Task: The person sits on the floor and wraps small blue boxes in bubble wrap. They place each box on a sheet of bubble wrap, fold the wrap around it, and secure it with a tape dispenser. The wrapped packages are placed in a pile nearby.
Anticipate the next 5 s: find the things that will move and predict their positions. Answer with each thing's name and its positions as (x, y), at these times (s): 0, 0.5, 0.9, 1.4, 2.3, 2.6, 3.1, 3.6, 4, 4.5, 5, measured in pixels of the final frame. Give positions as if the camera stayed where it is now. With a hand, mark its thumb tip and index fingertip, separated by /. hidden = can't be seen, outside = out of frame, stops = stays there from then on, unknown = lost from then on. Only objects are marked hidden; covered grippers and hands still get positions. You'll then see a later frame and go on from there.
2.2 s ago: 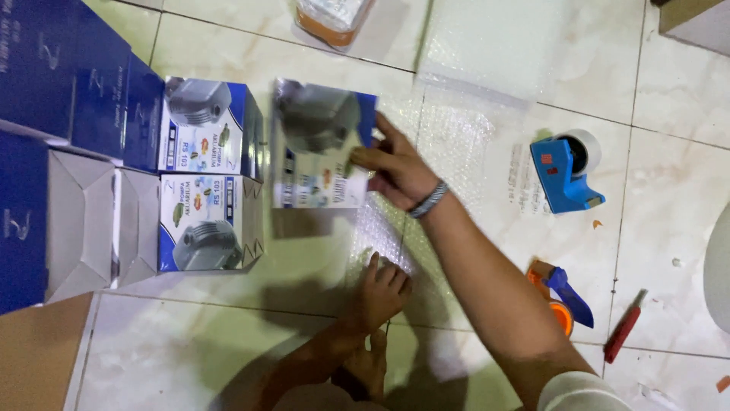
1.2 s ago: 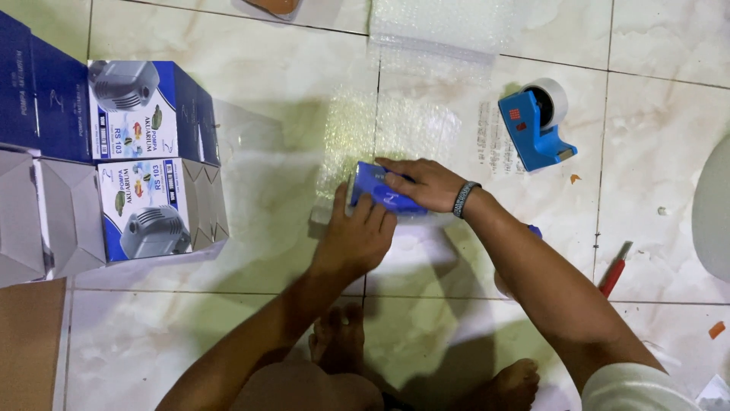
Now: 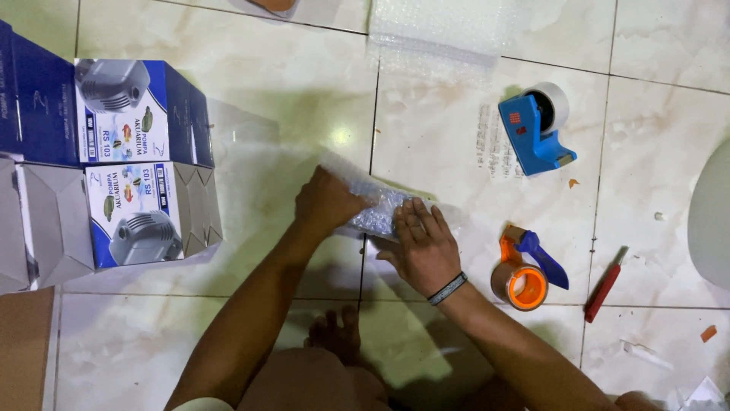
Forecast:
blue aquarium pump box: (379, 210) (406, 200) (411, 197) (412, 194) (387, 206) (404, 202) (420, 213) (430, 220) (453, 222) (454, 223) (441, 225)
bubble wrap sheet: (382, 208) (397, 199) (409, 197) (413, 193) (384, 208) (407, 198) (420, 210) (430, 218) (452, 219) (453, 220) (439, 222)
left hand: (375, 200)/(334, 176) (393, 231)/(399, 201) (407, 231)/(408, 204) (409, 230)/(407, 203) (417, 292)/(397, 279) (402, 231)/(363, 176) (408, 216)/(401, 177) (429, 251)/(439, 226) (462, 261)/(465, 240) (459, 259)/(465, 239) (471, 266)/(475, 246)
right hand: (384, 237)/(397, 210) (438, 209)/(445, 180) (538, 164)/(554, 157) (559, 189)/(561, 193) (404, 225)/(383, 171) (396, 241)/(422, 191) (428, 209)/(459, 160) (435, 240)/(440, 208) (561, 155)/(563, 157) (551, 194)/(555, 199) (467, 225)/(481, 234)

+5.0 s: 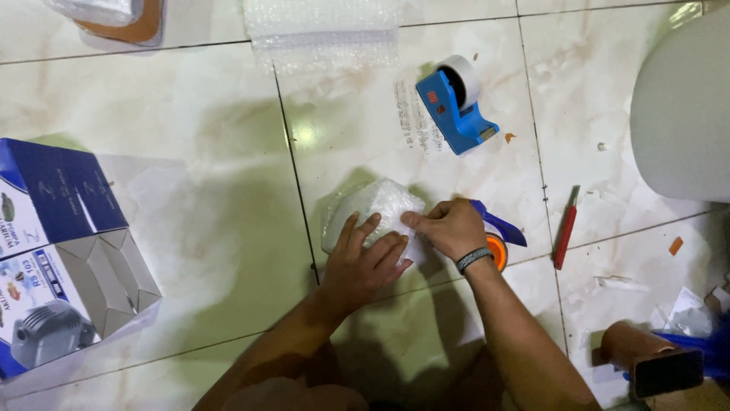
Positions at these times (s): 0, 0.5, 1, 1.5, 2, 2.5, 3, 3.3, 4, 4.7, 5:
blue aquarium pump box: (374, 223) (354, 222) (366, 203) (338, 203) (343, 197) (343, 218) (347, 208) (342, 209) (302, 204) (340, 221) (322, 211)
bubble wrap sheet: (372, 220) (355, 226) (364, 203) (337, 197) (342, 192) (343, 218) (347, 208) (342, 209) (302, 204) (340, 221) (322, 211)
orange and blue tape gun: (494, 236) (494, 236) (494, 236) (494, 236) (494, 236) (494, 236) (448, 219) (383, 231) (360, 222) (370, 227) (388, 224)
left hand: (409, 260)/(406, 239) (281, 218)/(278, 219) (354, 254)/(312, 175) (341, 254)/(312, 210) (325, 210)/(260, 146) (325, 245)/(329, 223) (322, 235)/(334, 223) (325, 235)/(337, 224) (282, 228)/(262, 168) (354, 253)/(343, 197) (321, 260)/(308, 184)
right hand: (403, 215)/(423, 219) (349, 216)/(345, 185) (359, 256)/(359, 226) (350, 242)/(339, 209) (344, 207)/(351, 152) (387, 231)/(395, 196) (459, 234)/(464, 184) (403, 252)/(384, 215) (362, 243)/(352, 221) (391, 258)/(364, 225) (390, 247)/(382, 228)

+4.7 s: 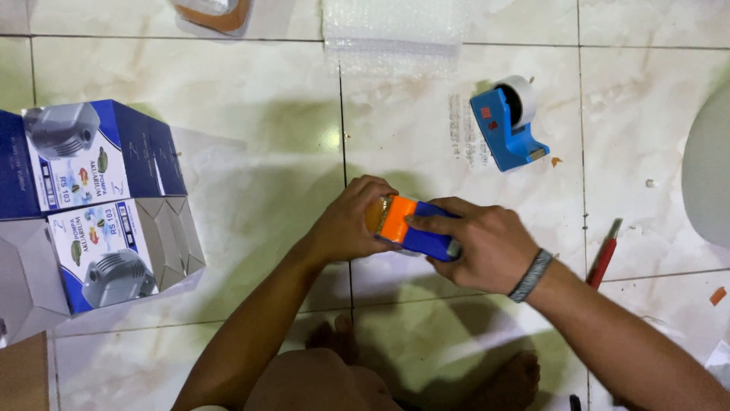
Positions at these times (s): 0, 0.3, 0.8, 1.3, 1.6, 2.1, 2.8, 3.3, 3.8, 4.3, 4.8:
blue aquarium pump box: (382, 219) (366, 208) (326, 181) (373, 199) (382, 206) (366, 208) (369, 200) outside outside outside hidden
bubble wrap sheet: (382, 219) (366, 208) (326, 181) (373, 199) (382, 206) (366, 208) (369, 200) outside outside outside hidden
orange and blue tape gun: (417, 227) (432, 227) (373, 210) (400, 206) (446, 237) (510, 275) stops
left hand: (401, 250)/(397, 195) (369, 252)/(367, 178) (320, 219)/(321, 153) (386, 244)/(375, 173) (381, 218)/(375, 175) (362, 235)/(350, 177) (284, 236)/(273, 213) (291, 251)/(287, 231) stops
right hand: (438, 258)/(416, 223) (435, 249)/(431, 229) (376, 227)/(373, 205) (418, 247)/(402, 211) (457, 264)/(441, 236) (462, 269)/(480, 203) (369, 230)/(389, 181) outside (373, 16)/(378, 4) (377, 10)/(378, 5) (382, 23)/(377, 2)

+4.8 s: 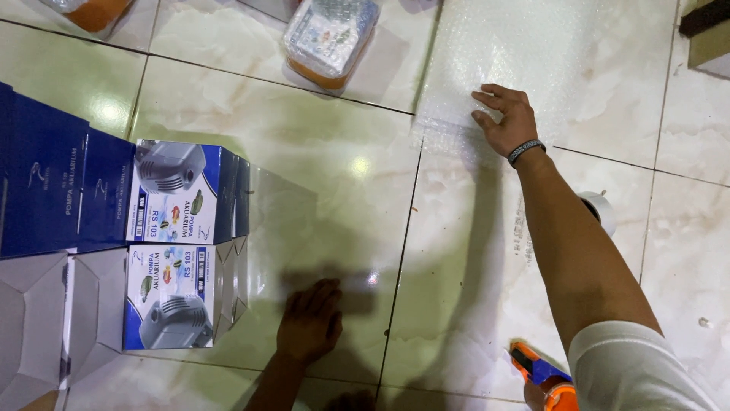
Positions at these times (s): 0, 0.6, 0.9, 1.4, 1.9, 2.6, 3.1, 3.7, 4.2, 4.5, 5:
blue aquarium pump box: (171, 297) (171, 297) (171, 297) (171, 297) (171, 297) (171, 297) (383, 302) (421, 277) (418, 279) (426, 327) (421, 319)
bubble wrap sheet: (500, 69) (500, 71) (502, 73) (419, 228) (418, 265) (408, 268) (408, 268) (413, 262) (411, 272) (415, 270) (411, 264)
left hand: (338, 315)/(339, 293) (338, 315)/(340, 291) (338, 315)/(339, 295) (325, 295)/(315, 274) (345, 320)/(331, 288) (344, 326)/(329, 295) (305, 308)/(330, 251) (380, 371)/(387, 341) (396, 350)/(391, 355) (413, 314)/(409, 301) (412, 307)/(404, 285)
right hand: (475, 115)/(475, 95) (479, 105)/(475, 97) (500, 99)/(496, 97) (394, 324)/(394, 318) (426, 327)/(438, 294) (214, 342)/(180, 311) (438, 336)/(423, 285) (436, 300)/(431, 245) (432, 305)/(429, 245) (423, 321)/(415, 298) (469, 324)/(470, 304)

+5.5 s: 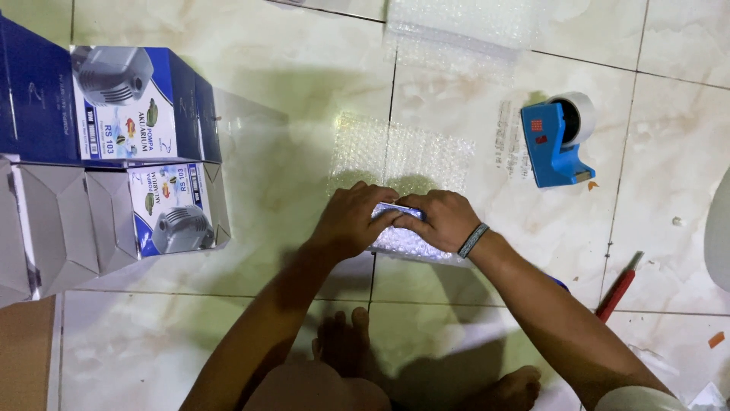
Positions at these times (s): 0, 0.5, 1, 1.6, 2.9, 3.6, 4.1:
blue aquarium pump box: (399, 226) (411, 228) (406, 230) (417, 209) (423, 209) (389, 196) (420, 211)
bubble wrap sheet: (401, 183) (408, 189) (400, 220) (412, 201) (414, 200) (380, 190) (415, 204)
left hand: (398, 214)/(397, 203) (401, 209)/(394, 203) (403, 211)/(375, 199) (406, 231)/(421, 200) (420, 227)/(425, 210) (399, 257)/(388, 228) (413, 234)/(421, 208)
right hand: (397, 215)/(399, 202) (415, 166)/(417, 137) (415, 216)/(414, 212) (423, 219)/(419, 200) (436, 193)/(446, 201) (401, 232)/(417, 158) (438, 232)/(430, 192)

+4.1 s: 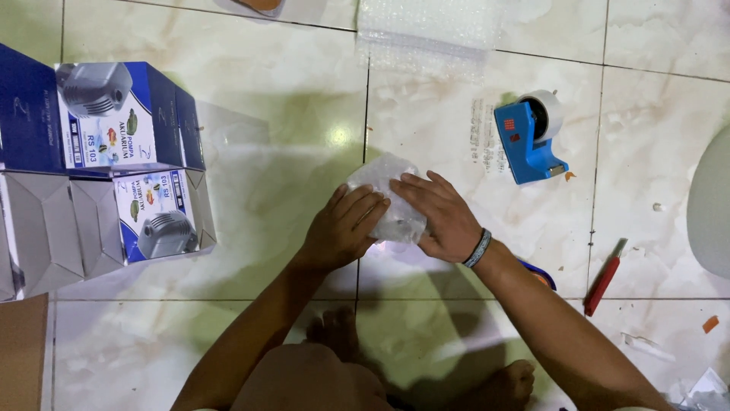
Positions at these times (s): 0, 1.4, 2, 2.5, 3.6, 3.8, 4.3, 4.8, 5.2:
orange and blue tape gun: (536, 274) (536, 274) (536, 274) (536, 274) (536, 274) (536, 274) (536, 274) (536, 274) (510, 280)
blue aquarium pump box: (386, 203) (402, 208) (406, 209) (400, 204) (402, 194) (401, 192) (397, 196) (400, 201) (402, 202)
bubble wrap sheet: (386, 200) (402, 208) (405, 207) (397, 202) (410, 187) (411, 181) (397, 187) (400, 201) (402, 202)
left hand: (385, 228)/(389, 202) (403, 243)/(406, 230) (414, 247)/(416, 240) (406, 242)/(382, 196) (392, 238)/(369, 167) (391, 228)/(358, 166) (387, 198)/(383, 178) (401, 222)/(403, 187) (381, 218)/(395, 205)
right hand: (406, 223)/(394, 185) (539, 160)/(549, 164) (545, 200)/(547, 208) (428, 194)/(431, 185) (474, 215)/(474, 223) (463, 226)/(474, 199) (417, 193)/(445, 155) (406, 218)/(406, 197) (521, 289)/(514, 254)

